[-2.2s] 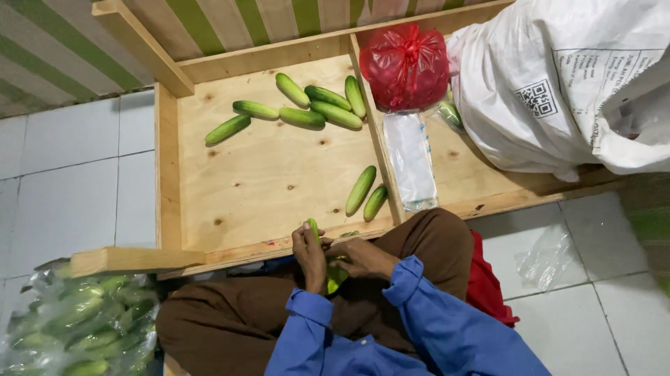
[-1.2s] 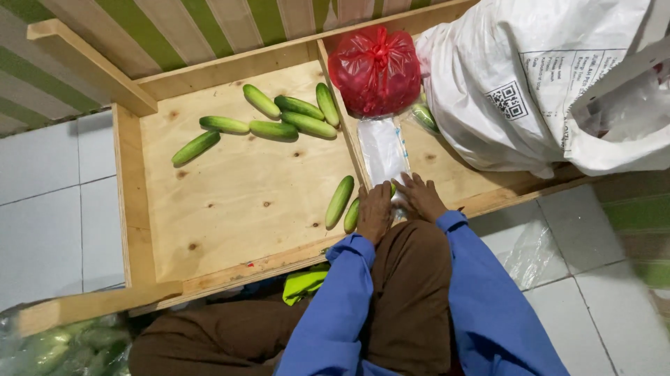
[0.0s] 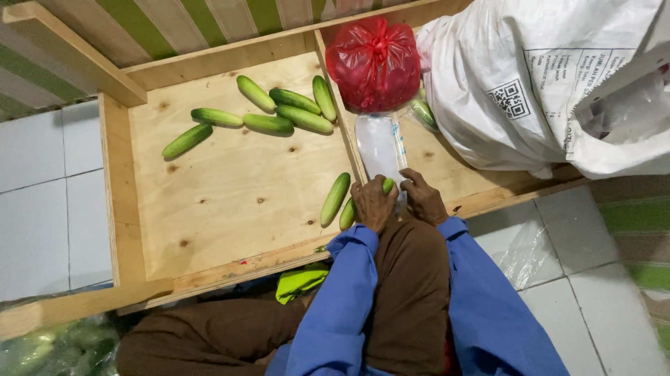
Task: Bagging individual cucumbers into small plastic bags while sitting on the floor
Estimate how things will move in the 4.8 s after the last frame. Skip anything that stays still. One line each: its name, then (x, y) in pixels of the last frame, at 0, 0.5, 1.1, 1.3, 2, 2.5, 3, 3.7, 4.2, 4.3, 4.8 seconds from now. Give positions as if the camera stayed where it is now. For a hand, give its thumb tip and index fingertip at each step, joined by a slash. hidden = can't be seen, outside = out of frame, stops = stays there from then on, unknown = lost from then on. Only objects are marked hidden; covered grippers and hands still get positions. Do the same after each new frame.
stack of clear plastic bags: (379, 155) (377, 151) (381, 154) (381, 155) (379, 156) (380, 156) (378, 157) (382, 159) (387, 163) (389, 164) (406, 159)
left hand: (395, 183)/(386, 182) (392, 180)/(383, 180) (390, 180)/(381, 167) (380, 174)/(378, 166) (387, 182)/(380, 184) (384, 184)/(382, 179) (396, 186)/(385, 172) (387, 186)/(384, 182) stops
right hand: (404, 190)/(403, 186) (397, 197)/(396, 194) (410, 193)/(401, 176) (410, 189)/(401, 177) (398, 184)/(406, 172) (410, 188)/(402, 175) (411, 185)/(405, 179) (402, 185)/(403, 174) (417, 187)/(414, 186) (415, 186)/(414, 178) (414, 193)/(412, 189)

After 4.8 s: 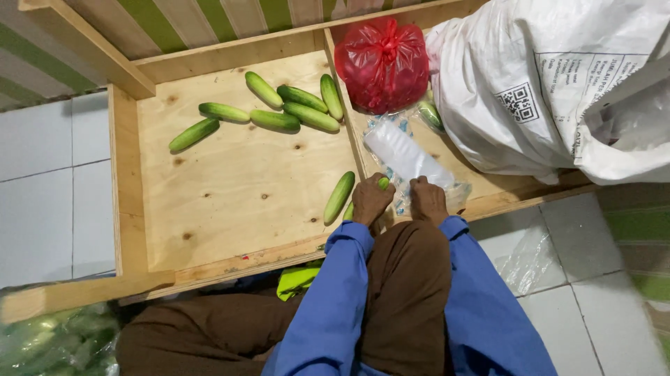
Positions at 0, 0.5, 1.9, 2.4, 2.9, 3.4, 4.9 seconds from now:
small green cucumber: (383, 184) (384, 185) (385, 184) (357, 212) (272, 230) (255, 250) (299, 230)
small clear plastic bag: hidden hidden (407, 158) (376, 173) (294, 205) (260, 209) (271, 233)
stack of clear plastic bags: (411, 162) (431, 175) (447, 168) (450, 173) stops
left hand: (391, 187)/(386, 184) (392, 188)/(389, 184) (394, 188)/(390, 184) (360, 179)/(363, 169) (268, 204)/(269, 208) (260, 229)/(260, 220) (285, 248)/(278, 245)
right hand: (418, 196)/(416, 192) (401, 191)/(396, 176) (428, 166)/(423, 158) (400, 170)/(391, 167) (323, 193)/(321, 185) (279, 255)/(271, 240) (282, 249)/(289, 237)

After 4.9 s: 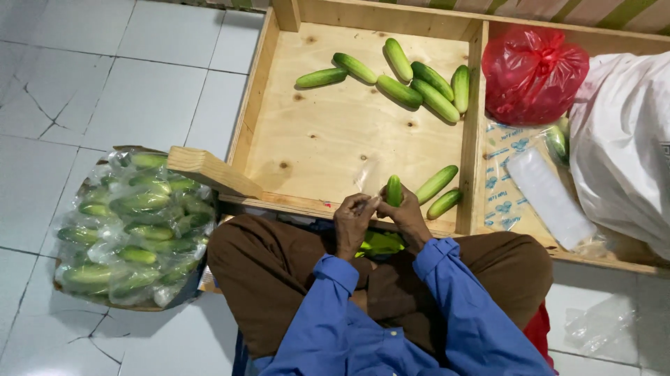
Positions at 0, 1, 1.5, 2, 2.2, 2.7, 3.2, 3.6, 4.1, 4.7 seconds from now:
small green cucumber: (394, 191) (401, 189) (381, 203) (384, 208) (384, 207) (386, 206) (380, 202) (381, 214) hidden hidden
small clear plastic bag: (367, 184) (351, 190) (353, 180) (368, 183) (394, 204) (388, 206) (381, 200) (385, 205) (390, 199) (390, 206)
left hand: (377, 202)/(369, 197) (356, 197)/(354, 196) (362, 188)/(360, 185) (390, 194)/(393, 191) (392, 196)/(397, 193) (378, 200)/(379, 191) (381, 209)/(379, 181) (376, 194)/(384, 183) (391, 183)/(382, 188) (393, 192)/(383, 197)
right hand: (372, 202)/(381, 194) (378, 195)/(387, 187) (378, 213)/(385, 194) (382, 214)/(387, 199) (392, 211)/(405, 198) (409, 199)/(405, 186) (400, 211)/(395, 196) (408, 200)/(407, 194) (401, 198)/(404, 191) (396, 207)/(398, 200)

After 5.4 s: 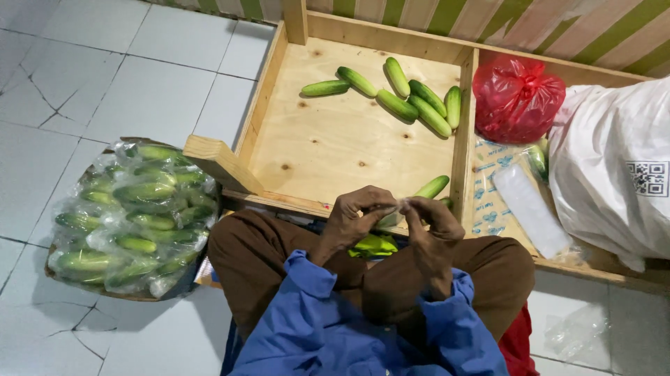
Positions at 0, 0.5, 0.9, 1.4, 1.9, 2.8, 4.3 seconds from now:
small green cucumber: (387, 218) (380, 225) (375, 229) (376, 216) (378, 214) (345, 206) (337, 187)
small clear plastic bag: (392, 214) (394, 211) (379, 226) (382, 211) (383, 207) (352, 209) (337, 191)
left hand: (396, 207)/(400, 203) (395, 207)/(398, 203) (395, 220)/(395, 197) (393, 204)/(392, 192) (390, 193)/(380, 183) (370, 221)/(363, 230) (359, 210)/(353, 198)
right hand: (406, 205)/(411, 200) (401, 211)/(404, 204) (397, 220)/(398, 201) (398, 199)/(403, 194) (390, 195)/(393, 192) (374, 251)/(371, 243) (358, 234)/(355, 230)

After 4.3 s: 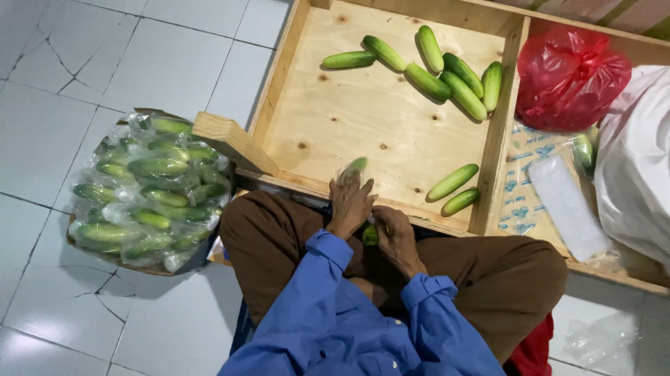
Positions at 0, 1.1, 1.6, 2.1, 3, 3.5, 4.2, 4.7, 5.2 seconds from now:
small green cucumber: (355, 170) (357, 178) (354, 178) (358, 193) (366, 197) (365, 196) (358, 196) (351, 201) (298, 206)
small clear plastic bag: (354, 174) (356, 181) (356, 185) (359, 198) (366, 200) (362, 202) (359, 200) (356, 205) (298, 205)
left hand: (377, 196)/(371, 182) (376, 196)/(366, 178) (371, 202)/(371, 211) (368, 203)/(367, 200) (361, 206)/(359, 202) (359, 205)/(357, 198) (364, 205)/(358, 201) (360, 209)/(346, 209) (287, 201)/(272, 203)
right hand: (374, 222)/(371, 218) (375, 218)/(374, 214) (374, 225)/(372, 218) (379, 221)/(378, 217) (368, 197)/(371, 192) (360, 210)/(360, 202) (366, 210)/(365, 204) (364, 213)/(363, 208) (297, 222)/(298, 180)

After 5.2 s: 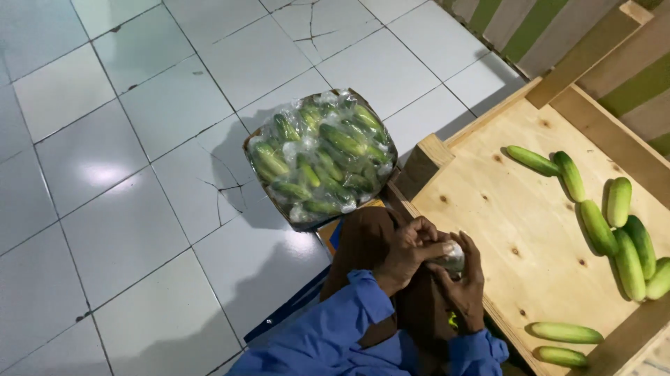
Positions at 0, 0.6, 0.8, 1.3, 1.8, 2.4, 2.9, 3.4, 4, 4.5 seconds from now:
small green cucumber: (452, 258) (343, 153) (340, 150) (327, 149) (325, 155) stops
small clear plastic bag: (451, 257) (338, 150) (335, 146) (325, 149) stops
short green cucumber: (561, 356) (561, 356) (561, 356) (561, 356) (561, 356) (561, 356) (561, 356) (582, 370) (556, 343) (534, 320)
long pale green cucumber: (565, 333) (565, 333) (565, 333) (565, 333) (565, 333) (565, 333) (565, 333) (565, 333) (569, 344) (599, 335)
left hand: (448, 248)/(431, 239) (315, 130)/(309, 131) (312, 128)/(308, 133) (300, 132)/(303, 135) (300, 134)/(305, 138) (298, 135)/(301, 129) (411, 193)/(411, 192) (534, 335)/(537, 328) (524, 332)/(524, 324) (530, 328)/(543, 306)
right hand: (431, 266)/(458, 235) (346, 164)/(358, 166) (342, 164)/(359, 154) (335, 163)/(337, 155) (337, 168)/(336, 154) (359, 192)/(360, 176) (436, 242)/(439, 234) (548, 357)/(554, 352) (551, 347)/(550, 351) (552, 324)/(535, 324)

